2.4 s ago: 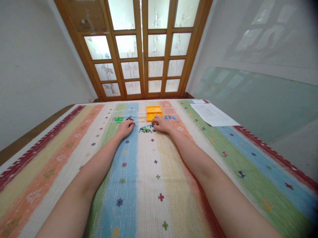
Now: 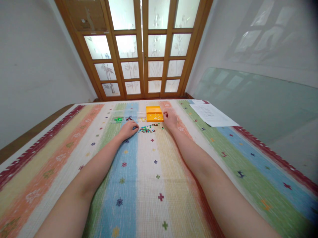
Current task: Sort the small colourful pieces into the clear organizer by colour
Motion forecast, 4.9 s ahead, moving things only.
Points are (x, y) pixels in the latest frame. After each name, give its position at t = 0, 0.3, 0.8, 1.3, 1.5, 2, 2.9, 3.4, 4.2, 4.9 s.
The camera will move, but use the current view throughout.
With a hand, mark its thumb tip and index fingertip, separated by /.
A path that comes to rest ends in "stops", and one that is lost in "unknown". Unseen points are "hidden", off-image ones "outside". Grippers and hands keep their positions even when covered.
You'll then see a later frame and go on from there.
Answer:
small dark red bead: (138, 128) (134, 123) (128, 118) hidden hidden hidden hidden hidden hidden hidden
left hand: (138, 129)/(139, 130) (135, 126)/(136, 126) (128, 120)/(129, 119) (129, 121)/(130, 116) (131, 121)/(131, 117) (135, 124)/(138, 122) (139, 129)/(142, 129) (143, 131)/(147, 131) stops
right hand: (166, 116)/(163, 114) (164, 115)/(162, 115) (162, 116)/(160, 115) (156, 123)/(154, 122) (156, 125)/(154, 125) (155, 124)/(154, 124) (148, 127)/(145, 127) (149, 124)/(147, 124) (153, 122)/(151, 123) (156, 129)/(155, 130)

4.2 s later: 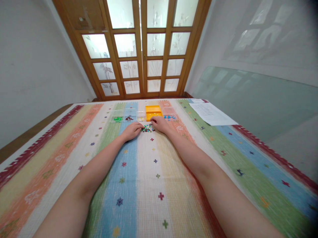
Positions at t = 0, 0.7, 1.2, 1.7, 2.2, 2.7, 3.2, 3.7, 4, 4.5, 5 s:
small dark red bead: hidden (143, 128) (140, 124) (134, 121) (126, 116) hidden hidden hidden hidden hidden hidden
small blue bead: hidden (153, 126) (153, 123) (155, 121) (158, 120) (167, 110) (172, 112) hidden hidden hidden hidden
left hand: (141, 129)/(146, 129) (142, 130)/(146, 129) (140, 126)/(143, 125) (134, 121)/(137, 120) (126, 120)/(126, 115) (130, 121)/(131, 116) (131, 122)/(133, 117) (137, 125)/(140, 124) (138, 126)/(141, 126) stops
right hand: (152, 121)/(150, 123) (156, 129)/(154, 129) (155, 127)/(155, 127) (157, 123)/(156, 124) (160, 122)/(158, 124) (170, 112)/(167, 112) (174, 113)/(173, 114) (169, 113)/(167, 112) (152, 122)/(151, 122) (144, 130)/(141, 129) (144, 129)/(141, 130)

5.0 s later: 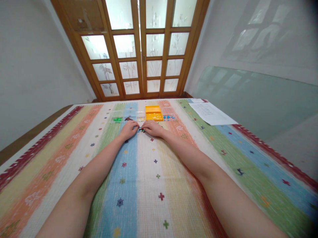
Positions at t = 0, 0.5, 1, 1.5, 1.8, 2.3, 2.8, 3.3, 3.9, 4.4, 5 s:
small white bead: (142, 128) (143, 126) (152, 115) hidden hidden hidden hidden hidden hidden hidden hidden
small dark red bead: hidden hidden hidden hidden hidden (141, 129) (139, 128) (134, 121) (129, 118) hidden hidden
left hand: (138, 127)/(140, 128) (139, 130)/(141, 130) (140, 130)/(141, 131) (141, 131)/(141, 131) (141, 131)/(141, 131) (141, 131)/(141, 131) (140, 129)/(141, 129) (134, 123)/(136, 123) (128, 119)/(130, 119) (140, 128)/(142, 125) (142, 131)/(147, 129)
right hand: (144, 129)/(141, 131) (145, 128)/(142, 130) (154, 117)/(151, 116) (157, 115)/(154, 114) (157, 115)/(154, 114) (157, 116)/(154, 114) (156, 116)/(154, 115) (155, 117)/(153, 115) stops

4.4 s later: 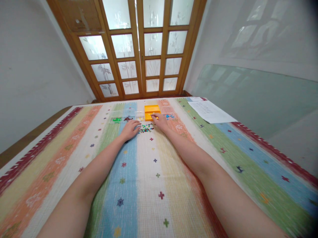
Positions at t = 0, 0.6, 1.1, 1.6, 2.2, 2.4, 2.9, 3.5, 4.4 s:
small green bead: hidden (143, 127) (142, 126) (120, 116) hidden hidden hidden hidden hidden
left hand: (140, 127)/(142, 125) (141, 130)/(146, 128) (141, 128)/(145, 127) (119, 118)/(122, 116) (120, 120)/(123, 117) (129, 121)/(132, 120) (137, 129)/(140, 130) (135, 126)/(138, 123) (135, 126)/(137, 125)
right hand: (153, 117)/(151, 116) (153, 117)/(151, 117) (153, 117)/(151, 117) (153, 117)/(150, 118) (152, 118)/(150, 118) (153, 117)/(150, 118) (153, 118)/(150, 119) (143, 129)/(140, 129) (145, 126)/(141, 125)

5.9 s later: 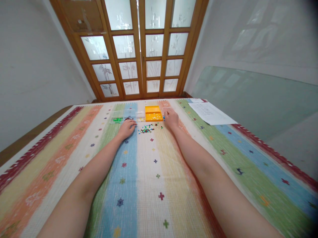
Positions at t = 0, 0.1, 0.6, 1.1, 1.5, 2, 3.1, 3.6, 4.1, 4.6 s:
small green bead: hidden hidden hidden hidden (147, 129) (146, 129) (121, 117) hidden hidden hidden
small white bead: hidden hidden hidden hidden hidden hidden hidden (141, 130) (144, 124) (155, 114)
left hand: (135, 126)/(137, 126) (135, 126)/(138, 126) (142, 131)/(145, 129) (145, 132)/(150, 131) (146, 133)/(151, 131) (145, 131)/(149, 130) (119, 118)/(122, 117) (126, 119)/(128, 119) (128, 120)/(130, 120) (137, 126)/(139, 127)
right hand: (166, 112)/(163, 113) (167, 112)/(164, 112) (158, 115)/(157, 117) (159, 115)/(157, 117) (159, 115)/(157, 117) (158, 115)/(157, 118) (153, 120)/(152, 122) (142, 133)/(141, 133) (144, 126)/(143, 127) (157, 117)/(154, 115)

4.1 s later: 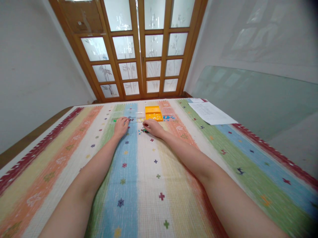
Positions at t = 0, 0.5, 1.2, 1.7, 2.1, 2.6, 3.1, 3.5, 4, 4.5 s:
small white bead: (144, 124) (155, 114) hidden hidden hidden hidden hidden hidden hidden hidden
small green bead: hidden hidden hidden hidden hidden (141, 130) (135, 122) (119, 119) hidden hidden
left hand: (128, 121)/(130, 121) (137, 127)/(139, 127) (142, 132)/(146, 131) (142, 131)/(145, 129) (140, 131)/(142, 131) (141, 133)/(142, 133) (136, 123)/(135, 124) (119, 116)/(118, 118) (127, 121)/(129, 121) (142, 131)/(142, 131)
right hand: (145, 127)/(144, 127) (157, 117)/(154, 115) (156, 118)/(153, 117) (148, 124)/(147, 125) stops

